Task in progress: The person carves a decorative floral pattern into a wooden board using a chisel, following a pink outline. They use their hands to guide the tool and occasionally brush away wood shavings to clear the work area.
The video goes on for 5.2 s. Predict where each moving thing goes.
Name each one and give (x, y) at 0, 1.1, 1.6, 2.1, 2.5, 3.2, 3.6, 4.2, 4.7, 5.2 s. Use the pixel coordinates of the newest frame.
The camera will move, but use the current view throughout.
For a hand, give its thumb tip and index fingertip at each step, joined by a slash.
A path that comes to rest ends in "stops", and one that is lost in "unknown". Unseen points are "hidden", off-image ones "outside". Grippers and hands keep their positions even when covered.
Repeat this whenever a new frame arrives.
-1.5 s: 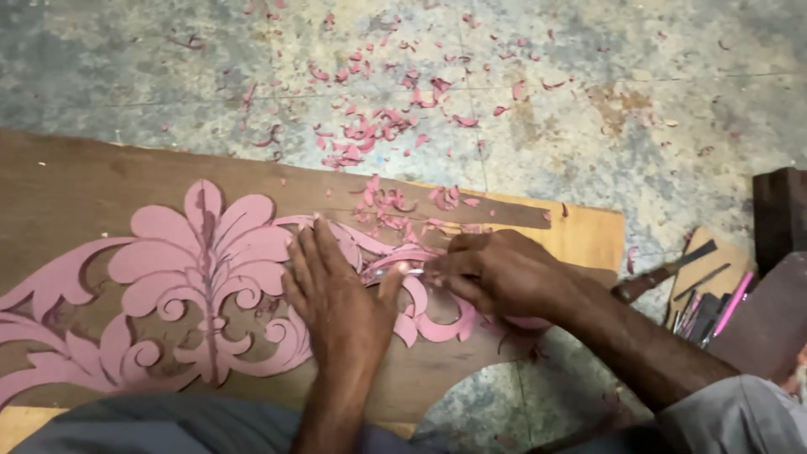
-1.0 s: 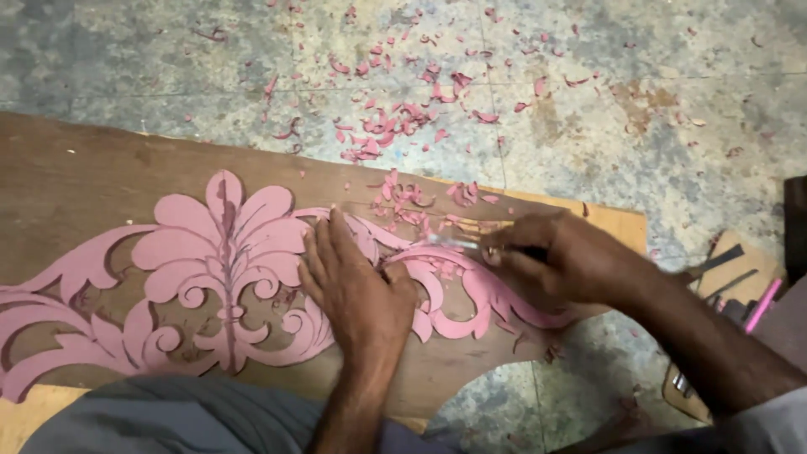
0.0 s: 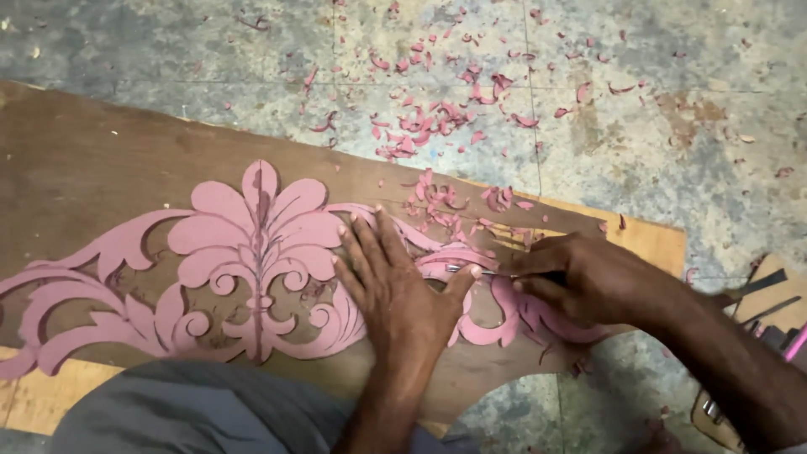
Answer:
black-handled chisel with brass ferrule: (511, 275) (580, 198) (619, 213) (610, 248) (524, 326) (488, 310) (480, 302) (478, 304) (477, 298) (492, 264)
pink floral carving: (258, 267) (247, 261) (268, 271) (272, 267) (241, 264) stops
brown plywood board: (277, 260) (271, 258) (290, 268) (292, 265) (260, 260) stops
left hand: (471, 275)/(371, 209) (452, 325)/(420, 301) (401, 332)/(377, 309) (400, 340)/(361, 316) (406, 313)/(354, 274) (444, 302)/(329, 245) (434, 301)/(326, 247) (437, 297)/(319, 245) (435, 300)/(333, 243) (419, 297)/(332, 246)
right hand: (524, 291)/(495, 271) (576, 216)/(581, 209) (612, 230)/(619, 223) (611, 269)/(612, 257) (536, 355)/(505, 315) (508, 325)/(486, 301) (505, 320)/(482, 302) (511, 322)/(483, 303) (505, 313)/(477, 299) (509, 295)/(489, 279)

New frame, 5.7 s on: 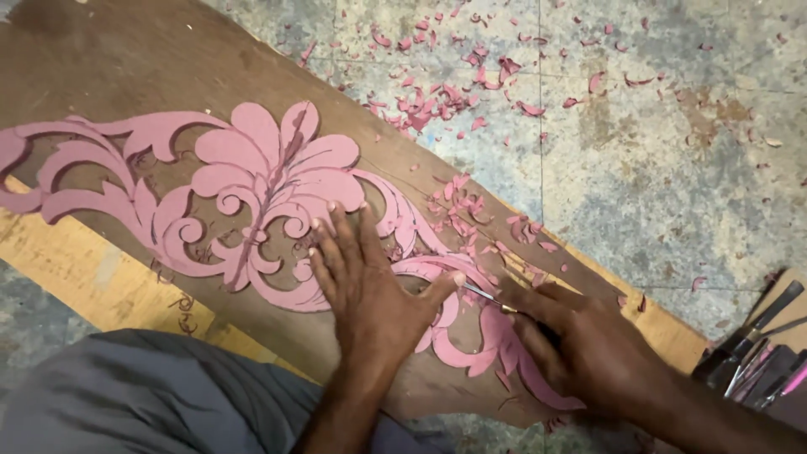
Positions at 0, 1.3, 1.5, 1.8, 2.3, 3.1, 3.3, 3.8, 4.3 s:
black-handled chisel with brass ferrule: (508, 309) (539, 230) (552, 224) (532, 271) (500, 307) (497, 296) (504, 308) (488, 288) (486, 280)
left hand: (454, 279)/(355, 202) (433, 271)/(374, 205) (418, 266)/(378, 207) (393, 262)/(380, 215) (457, 290)/(367, 198) (449, 280)/(369, 199) (453, 285)/(367, 198) (437, 277)/(361, 195) (436, 276)/(358, 194)
right hand: (522, 326)/(497, 281) (555, 251)/(541, 219) (564, 253)/(554, 219) (546, 291)/(537, 261) (524, 326)/(506, 299) (519, 316)/(499, 289) (522, 326)/(506, 295) (506, 304)/(490, 285) (505, 292)/(486, 279)

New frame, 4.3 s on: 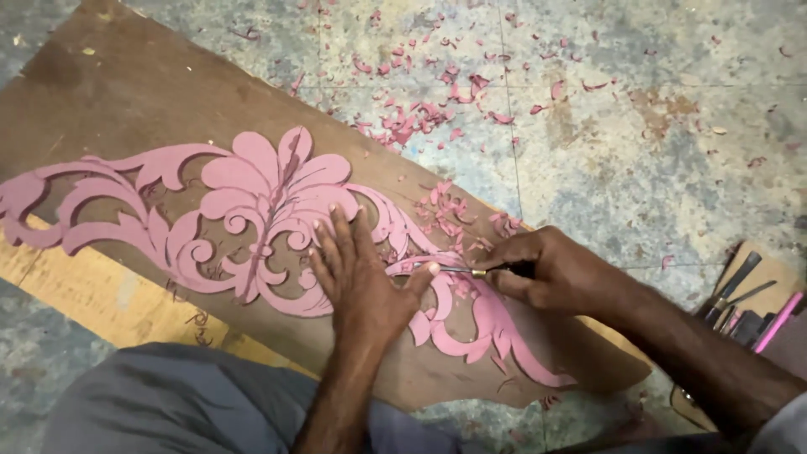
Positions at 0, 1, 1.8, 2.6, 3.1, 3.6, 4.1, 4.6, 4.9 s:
left hand: (433, 272)/(354, 204) (444, 269)/(357, 203) (441, 269)/(354, 206) (427, 269)/(350, 204) (415, 278)/(346, 209) (429, 266)/(343, 208) (438, 270)/(343, 206) (433, 271)/(346, 211) (440, 270)/(347, 205)
right hand: (498, 280)/(479, 270) (507, 277)/(481, 262) (503, 276)/(482, 259) (491, 267)/(467, 256) (488, 265)/(465, 254) (495, 270)/(474, 258) (494, 275)/(470, 258) (490, 273)/(467, 263) (499, 274)/(476, 258)

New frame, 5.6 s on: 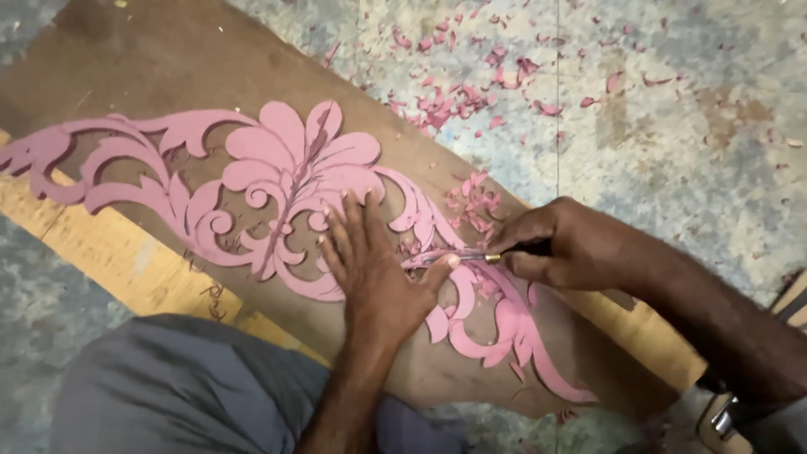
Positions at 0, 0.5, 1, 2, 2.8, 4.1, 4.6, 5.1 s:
black-handled chisel with brass ferrule: (492, 257) (484, 229) (488, 260) (487, 251) (479, 251) (469, 253) (473, 250) (463, 252)
left hand: (448, 268)/(360, 196) (403, 268)/(342, 197) (441, 265)/(342, 197) (444, 261)/(344, 196) (443, 263)/(343, 205) (434, 269)/(340, 203) (438, 265)/(339, 202) (429, 268)/(335, 204)
right hand: (510, 271)/(481, 255) (503, 247)/(481, 239) (505, 271)/(481, 254) (499, 261)/(477, 243) (493, 260)/(477, 250) (489, 263)/(463, 253) (491, 260)/(464, 248) (477, 262)/(454, 254)

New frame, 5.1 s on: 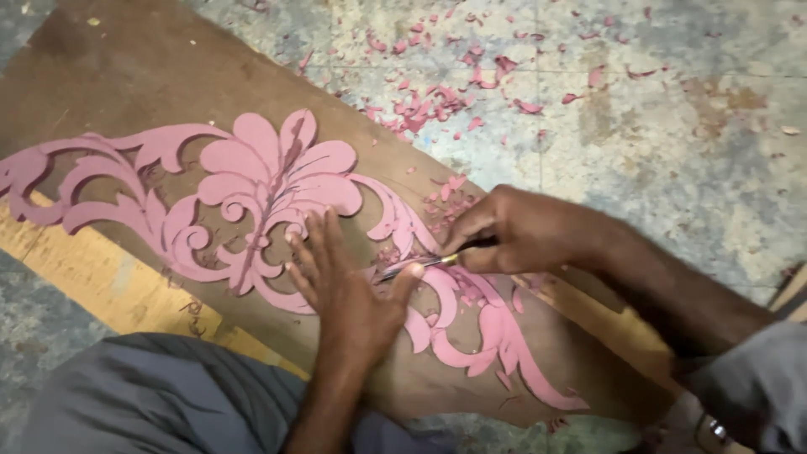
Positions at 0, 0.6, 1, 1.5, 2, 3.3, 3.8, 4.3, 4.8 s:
black-handled chisel with brass ferrule: (450, 259) (530, 237) (485, 284) (494, 277) (490, 278) (496, 280) (489, 276) (467, 274) (479, 278)
left hand: (418, 274)/(322, 211) (382, 269)/(320, 205) (429, 279)/(342, 206) (445, 270)/(349, 205) (445, 270)/(350, 208) (446, 270)/(354, 204) (439, 268)/(352, 206) (422, 270)/(340, 206) (430, 270)/(341, 208)
right hand: (465, 268)/(442, 260) (545, 262)/(522, 241) (508, 302)/(485, 277) (509, 291)/(484, 269) (506, 290)/(482, 265) (510, 296)/(486, 269) (507, 287)/(484, 263) (487, 286)/(465, 268) (499, 295)/(472, 266)

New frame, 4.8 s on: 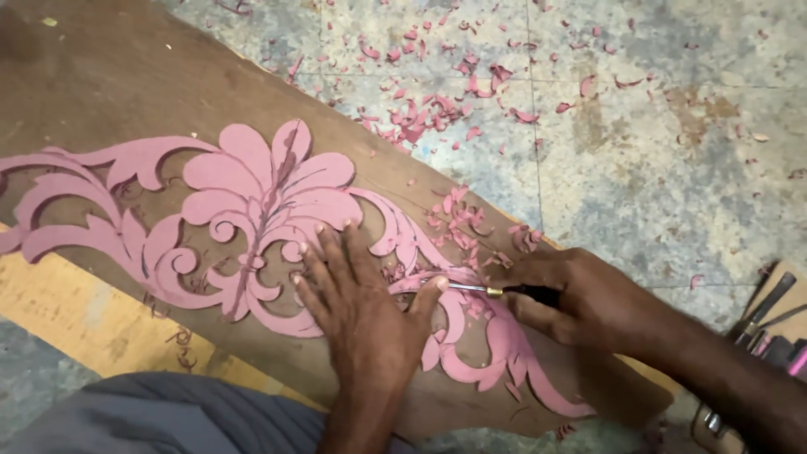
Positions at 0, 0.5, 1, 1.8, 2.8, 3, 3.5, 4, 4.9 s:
black-handled chisel with brass ferrule: (494, 290) (488, 288) (492, 279) (500, 279) (488, 273) (457, 274) (492, 269) (486, 271) (467, 277)
left hand: (443, 283)/(346, 219) (438, 282)/(347, 218) (429, 285)/(349, 214) (450, 282)/(353, 214) (432, 288)/(349, 212) (412, 285)/(330, 210) (430, 284)/(339, 213) (439, 285)/(342, 214) (425, 294)/(327, 219)
right hand: (516, 307)/(485, 277) (508, 299)/(480, 276) (514, 289)/(493, 268) (520, 290)/(491, 272) (508, 289)/(489, 272) (484, 287)/(461, 270) (512, 286)/(488, 265) (501, 284)/(477, 266) (491, 290)/(464, 273)

